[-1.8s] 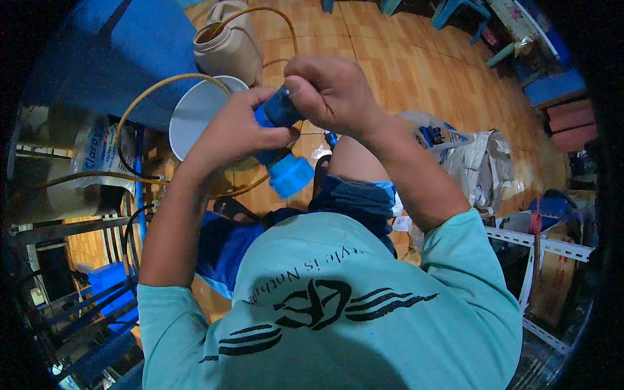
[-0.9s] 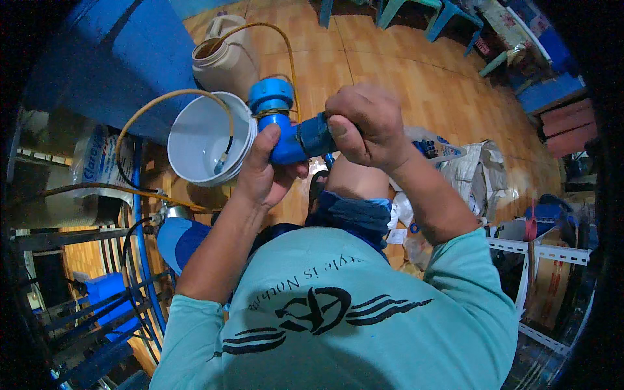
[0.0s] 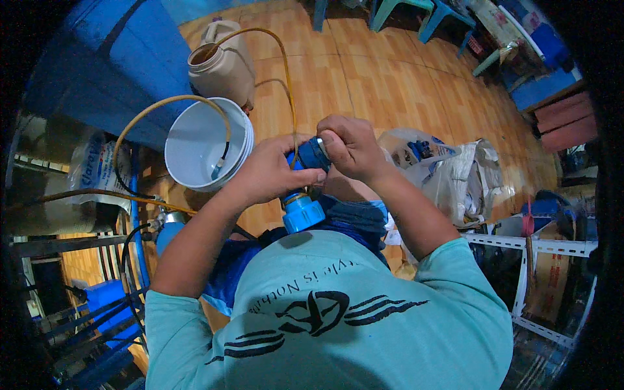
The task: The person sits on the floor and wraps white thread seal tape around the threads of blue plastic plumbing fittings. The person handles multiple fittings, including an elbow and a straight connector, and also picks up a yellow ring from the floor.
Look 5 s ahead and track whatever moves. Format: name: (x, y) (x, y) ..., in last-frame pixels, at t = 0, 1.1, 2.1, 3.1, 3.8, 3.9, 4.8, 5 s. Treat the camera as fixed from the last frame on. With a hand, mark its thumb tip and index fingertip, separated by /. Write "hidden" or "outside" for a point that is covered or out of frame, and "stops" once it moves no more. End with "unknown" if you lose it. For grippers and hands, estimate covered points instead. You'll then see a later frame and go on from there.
blue plastic elbow fitting: (303, 183) (282, 140) (277, 168) (276, 164) (280, 174) (279, 174) (274, 166) (278, 165)
left hand: (323, 177)/(317, 158) (291, 154)/(287, 126) (298, 172)/(295, 167) (287, 170)/(286, 159) (291, 179)/(295, 164) (289, 180)/(292, 164) (298, 178)/(296, 162) (295, 170)/(294, 158)
right hand: (320, 135)/(322, 135) (314, 117)/(305, 131) (314, 181)/(296, 129) (329, 159)/(296, 133) (339, 155)/(301, 143) (339, 158)/(302, 144) (305, 163)/(300, 126) (308, 161)/(297, 133)

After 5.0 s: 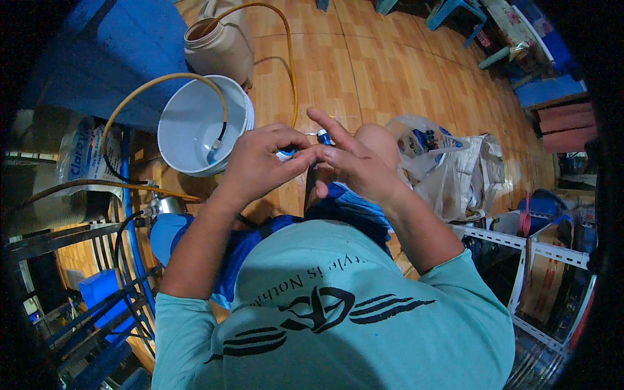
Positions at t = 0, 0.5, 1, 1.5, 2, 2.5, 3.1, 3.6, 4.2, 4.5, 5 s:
blue plastic elbow fitting: (286, 153) (283, 177) (282, 147) (288, 148) (292, 162) (298, 174) (284, 171) (287, 113) (306, 98) (282, 120) (277, 130)
left hand: (304, 159)/(304, 146) (299, 170)/(296, 157) (306, 151)/(302, 147) (308, 147)/(306, 136) (305, 145)/(303, 143) (323, 131)/(328, 131) (304, 93)/(306, 96) (296, 132)/(291, 110) (301, 118)/(310, 86) (304, 114)/(304, 102) (299, 130)/(291, 111)
right hand: (322, 151)/(308, 117) (335, 153)/(309, 121) (311, 148)/(306, 120) (322, 143)/(315, 117) (325, 146)/(322, 136) (337, 144)/(336, 128) (322, 151)/(319, 116) (301, 117)/(296, 97) (317, 113)/(317, 103) (325, 113)/(317, 79) (314, 123)/(314, 107)

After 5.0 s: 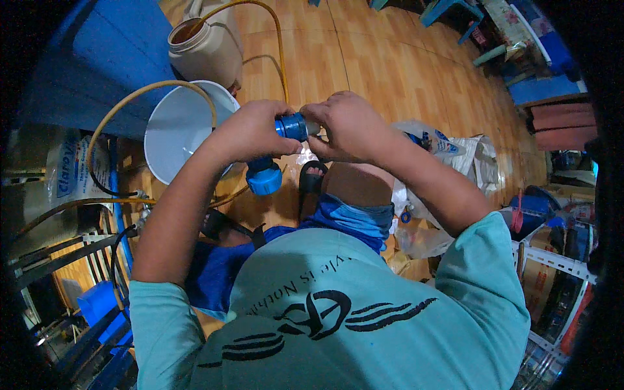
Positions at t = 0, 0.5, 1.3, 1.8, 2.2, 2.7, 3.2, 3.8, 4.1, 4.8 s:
blue plastic elbow fitting: (273, 148) (268, 137) (270, 108) (261, 86) (209, 151) (242, 173) (291, 130) (249, 170) (244, 182) (228, 160)
yellow spool of thread seal tape: (320, 124) (318, 123) (310, 98) (321, 25) (261, 27) (290, 19) (296, 15) (288, 39) (285, 48) (316, 67)
left hand: (297, 149)/(287, 126) (276, 145)/(269, 123) (275, 117)/(277, 90) (241, 60)/(279, 36) (181, 155)/(234, 75) (253, 181)/(258, 106) (307, 145)/(302, 69) (266, 189)/(268, 112) (262, 202)/(264, 127) (247, 172)/(235, 100)
right hand: (312, 141)/(312, 122) (317, 119)/(317, 114) (314, 87)/(305, 85) outside outside outside outside (296, 13)/(286, 15) (299, 22)/(283, 24) (303, 31)/(288, 47)

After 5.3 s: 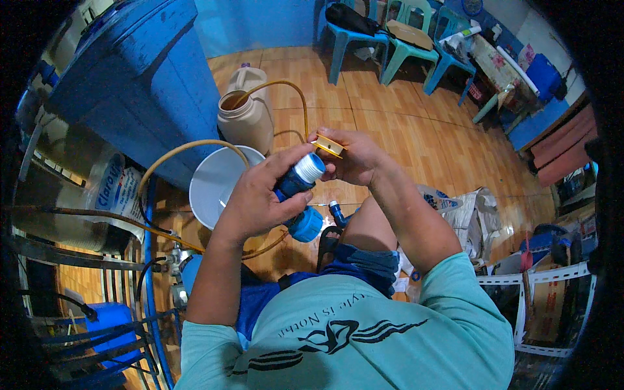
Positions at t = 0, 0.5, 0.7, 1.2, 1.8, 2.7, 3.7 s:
blue plastic elbow fitting: (298, 192) (321, 203) (331, 225) (318, 183) (329, 160) (312, 195) (317, 181)
yellow spool of thread seal tape: (328, 146) (329, 142) (344, 124) (365, 134) (355, 143) (350, 169) (354, 183)
left hand: (306, 200)/(309, 147) (336, 201)/(319, 146) (341, 224)/(345, 194) (327, 150)/(324, 141) (339, 149)/(337, 138) (327, 161)/(322, 162) (317, 154)/(314, 153)
right hand: (321, 128)/(310, 140) (327, 120)/(319, 128) (345, 108)/(338, 113) (364, 111)/(343, 115) (349, 123)/(336, 117) (355, 153)/(333, 147) (358, 202)/(349, 160)

